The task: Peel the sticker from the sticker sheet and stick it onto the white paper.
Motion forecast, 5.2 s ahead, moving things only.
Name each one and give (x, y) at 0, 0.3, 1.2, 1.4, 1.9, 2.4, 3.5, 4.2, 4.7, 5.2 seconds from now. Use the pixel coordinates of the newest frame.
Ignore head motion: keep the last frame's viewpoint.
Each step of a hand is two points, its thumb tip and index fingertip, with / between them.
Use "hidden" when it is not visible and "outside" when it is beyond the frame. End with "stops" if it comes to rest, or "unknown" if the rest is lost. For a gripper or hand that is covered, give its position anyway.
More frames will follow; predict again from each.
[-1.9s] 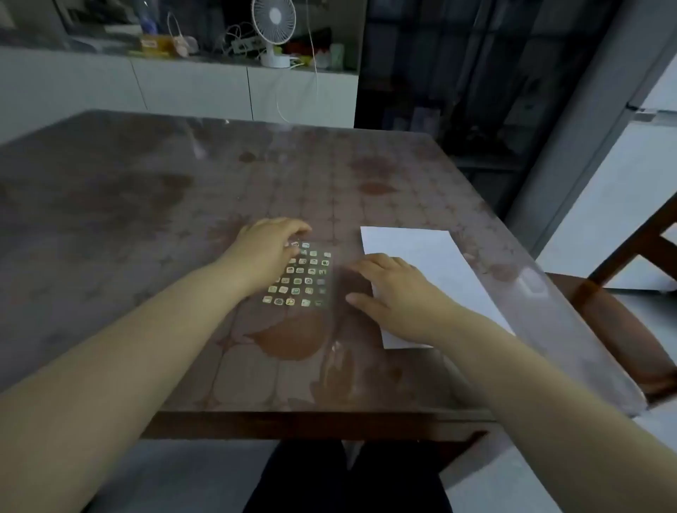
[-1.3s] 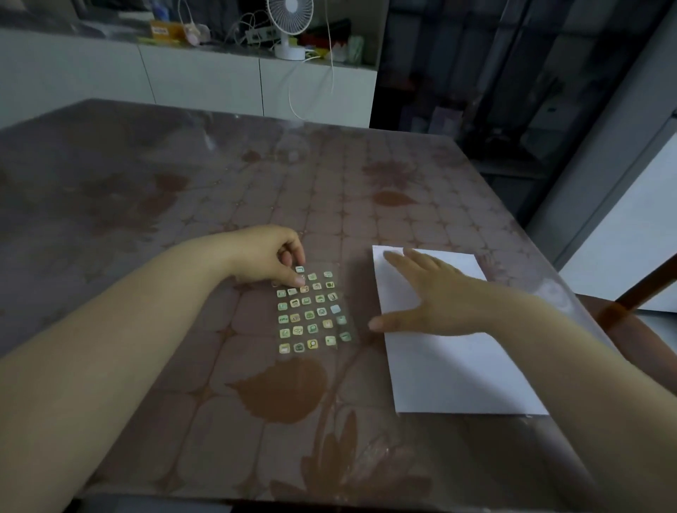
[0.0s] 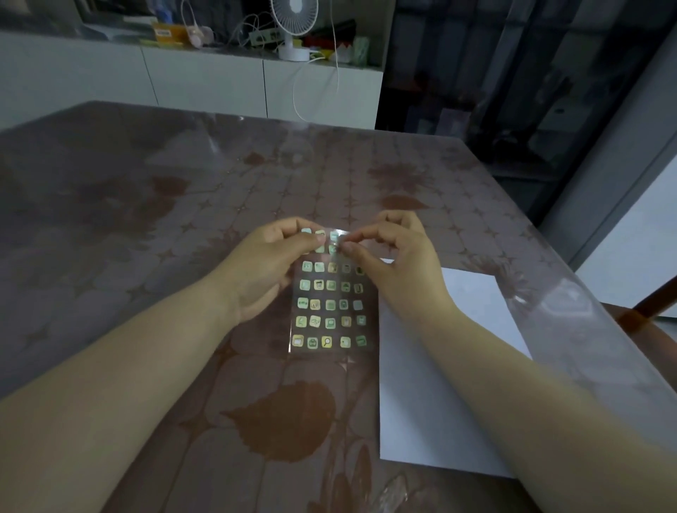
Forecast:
clear sticker sheet: (330, 291) (334, 296) (336, 296) (336, 301) (330, 292) (331, 292) (325, 293) (325, 293) (329, 295) (343, 288)
small pale green sticker: (334, 236) (338, 240) (341, 241) (341, 245) (348, 250) (347, 254) (399, 275) stops
small yellow and green sticker: (319, 235) (324, 241) (329, 239) (327, 246) hidden hidden (313, 261) (313, 260) (313, 259) (339, 236)
small pale blue sticker: (306, 232) (310, 240) (315, 239) (313, 245) hidden hidden (301, 262) (301, 262) (301, 261) (326, 236)
left hand: (325, 237)/(332, 238) (335, 251)/(340, 246) (337, 250)/(343, 244) (337, 256)/(341, 250) (340, 241)/(343, 261) (343, 248)/(344, 260) (425, 380)/(442, 306) (328, 260)/(322, 228) (328, 280)/(318, 256) (346, 249)/(343, 233)
right hand: (343, 245)/(345, 241) (339, 240)/(343, 233) (343, 240)/(341, 233) (343, 241)/(343, 239) (346, 251)/(350, 259) (346, 250)/(351, 249) (398, 271)/(406, 278) (398, 273)/(409, 270) (400, 265)/(411, 275) (363, 235)/(360, 231)

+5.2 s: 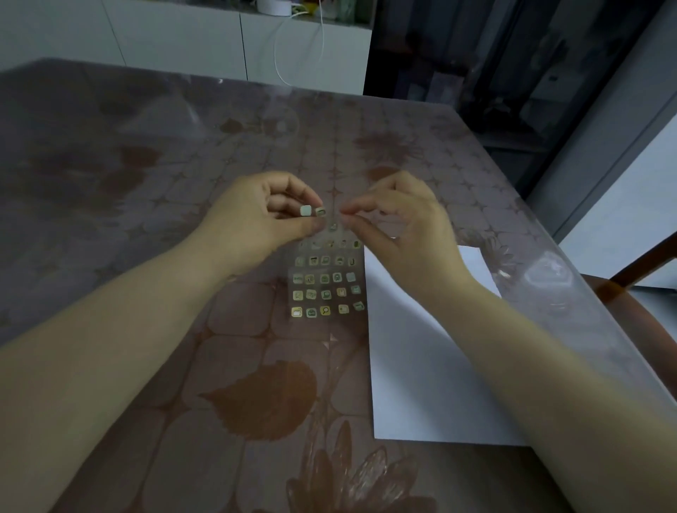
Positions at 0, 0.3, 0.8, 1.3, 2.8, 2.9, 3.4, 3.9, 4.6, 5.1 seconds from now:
clear sticker sheet: (326, 264) (330, 267) (326, 266) (297, 258) (328, 267) (328, 269) (335, 278) (338, 281) (345, 280) (347, 282)
small yellow and green sticker: (319, 210) (335, 212) (336, 218) (403, 248) (398, 255) stops
small pale blue sticker: (306, 210) (321, 210) hidden hidden (311, 211) (310, 210) (338, 215) (340, 214) (340, 214) (345, 221)
left hand: (328, 224)/(324, 207) (339, 225)/(341, 210) (333, 211)/(341, 211) (291, 195)/(305, 206) (335, 232)/(335, 218) (336, 235)/(344, 223) (345, 216)/(357, 233) (344, 224)/(357, 243) (346, 229)/(368, 237) (348, 231)/(349, 253)
right hand: (344, 210)/(342, 205) (345, 206)/(347, 201) (343, 217)/(340, 216) (402, 243)/(401, 245) (371, 218)/(372, 217) (353, 236)/(352, 222) (347, 210)/(340, 204) (348, 213)/(343, 209) (347, 218)/(352, 208) (351, 217)/(349, 212)

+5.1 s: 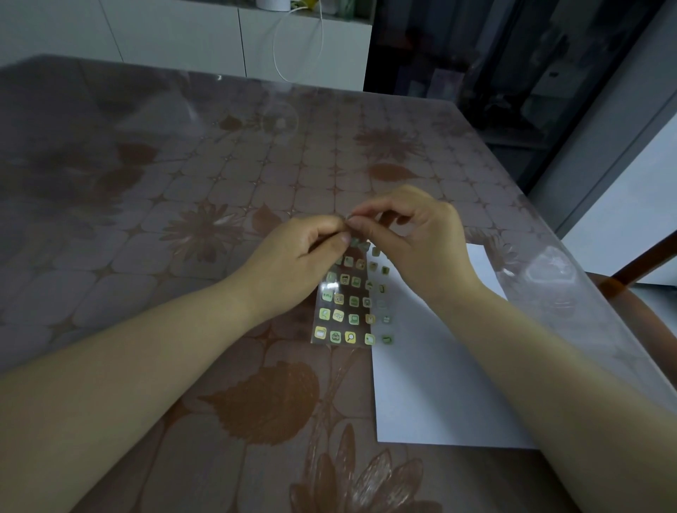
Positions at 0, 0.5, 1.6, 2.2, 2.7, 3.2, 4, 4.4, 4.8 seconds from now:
clear sticker sheet: (350, 281) (339, 283) (331, 266) (330, 263) (333, 264) (334, 270) (333, 261) (335, 260) (336, 256)
small pale blue sticker: (348, 220) (375, 194) (414, 255) stops
small green sticker: hidden hidden (327, 228) (324, 224) (329, 226) (333, 228) (431, 255) stops
small light blue-green sticker: hidden hidden (368, 242) (368, 235) hidden hidden (371, 233) (373, 232) (374, 227)
left hand: (351, 230)/(352, 252) (342, 217)/(339, 251) (313, 212)/(341, 228) (306, 209)/(337, 224) (318, 205)/(343, 226) (328, 214)/(348, 235) (312, 206)/(335, 225) stops
right hand: (354, 216)/(351, 210) (377, 192)/(374, 193) (409, 254)/(412, 252) (411, 217)/(417, 232) (337, 228)/(340, 212) (339, 231)/(339, 226) (425, 250)/(430, 256) (428, 249)/(430, 254) (428, 255)/(440, 247)

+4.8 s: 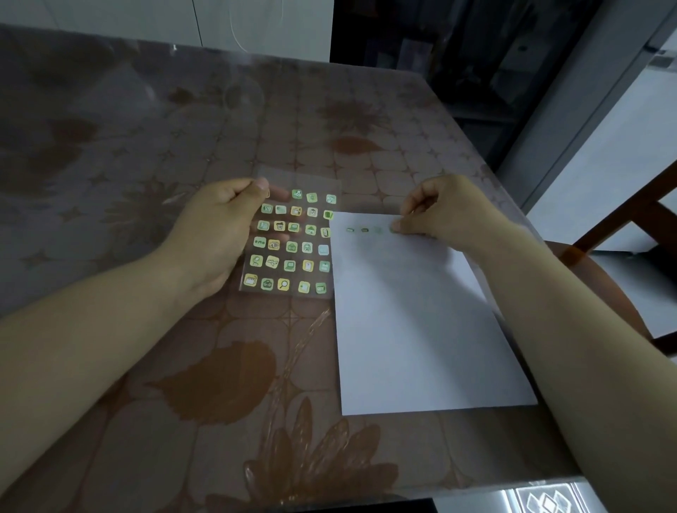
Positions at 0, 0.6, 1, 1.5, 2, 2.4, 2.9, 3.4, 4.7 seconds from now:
clear sticker sheet: (293, 231) (312, 245) (324, 251) (314, 245) (309, 244) (309, 244) (310, 245) (317, 249) (297, 243)
small green sticker: (297, 195) (320, 205) (328, 205) (441, 204) (410, 228) (410, 228) (409, 227) hidden (408, 229)
small yellow-green sticker: (312, 197) (333, 207) (331, 208) (330, 209) (327, 211) (327, 210) (327, 211) (328, 214) (428, 226)
small light blue-green sticker: (331, 199) (338, 203) (342, 205) (348, 209) hidden hidden hidden hidden (331, 206)
left hand: (265, 177)/(291, 194) (291, 194)/(314, 209) (307, 203)/(323, 218) (291, 199)/(313, 213) (288, 195)/(309, 204) (286, 194)/(307, 201) (287, 193)/(306, 198) (298, 200)/(322, 215) (293, 211)/(298, 188)
right hand: (390, 227)/(401, 218) (355, 188)/(355, 187) (326, 207)/(328, 193) (432, 206)/(438, 216) (406, 221)/(408, 221) (405, 226)/(412, 218) (406, 226)/(411, 218) (332, 210)/(336, 195) (423, 225)/(426, 228)

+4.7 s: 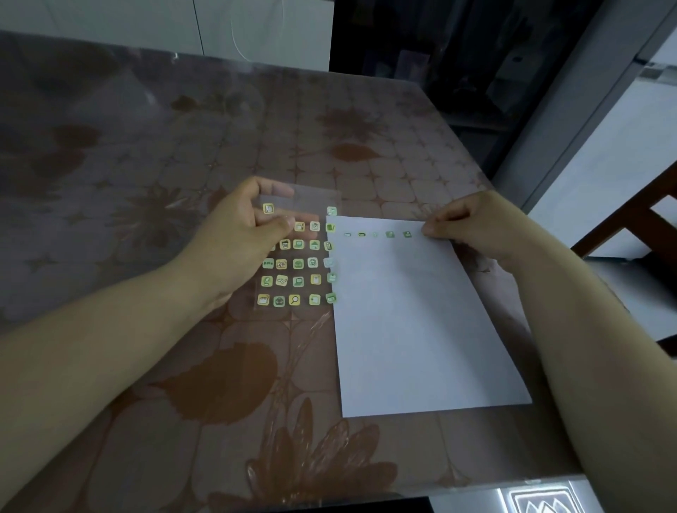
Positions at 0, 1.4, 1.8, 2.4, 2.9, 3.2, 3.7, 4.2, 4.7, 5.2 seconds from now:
clear sticker sheet: (298, 246) (303, 251) (318, 255) (320, 261) (308, 246) (267, 221) (272, 226) (286, 226) (297, 223) (279, 231)
small yellow sticker: (268, 208) (273, 212) (291, 211) (294, 222) (340, 189) (350, 241) (343, 252) stops
small light blue-green sticker: (331, 210) (337, 216) hidden hidden hidden (301, 199) (306, 204) (317, 200) (320, 197) (324, 194)
left hand: (295, 216)/(299, 194) (305, 226)/(306, 200) (311, 223)/(322, 201) (313, 234)/(308, 178) (293, 223)/(307, 154) (238, 207)/(253, 145) (244, 209)/(258, 154) (262, 206)/(246, 138) (281, 193)/(265, 147) (301, 200)/(303, 200)
right hand: (421, 230)/(424, 233) (399, 202)/(397, 203) (291, 208)/(292, 197) (294, 214)/(296, 209) (331, 187)/(337, 192) (347, 239)/(355, 242) (336, 248)/(342, 249) (347, 246)/(358, 239) (315, 199)/(315, 179) (316, 208)/(321, 178)

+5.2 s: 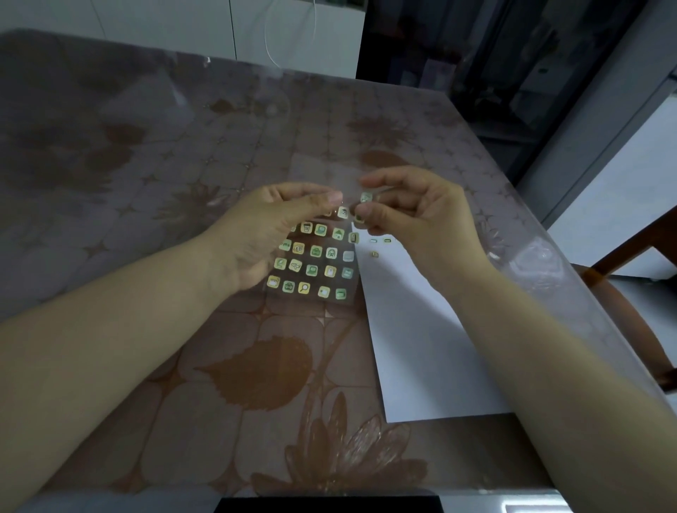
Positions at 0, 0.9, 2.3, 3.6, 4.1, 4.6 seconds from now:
small light blue-green sticker: (366, 198) (360, 201) (392, 254) stops
left hand: (344, 202)/(345, 203) (343, 207)/(360, 204) (322, 202)/(342, 204) (323, 201)/(340, 201) (324, 202)/(343, 204) (325, 204)/(344, 208)
right hand: (356, 211)/(363, 183) (362, 206)/(361, 187) (387, 245)/(389, 242) (401, 248)/(406, 249) (390, 247)/(405, 249) (386, 242)/(406, 251)

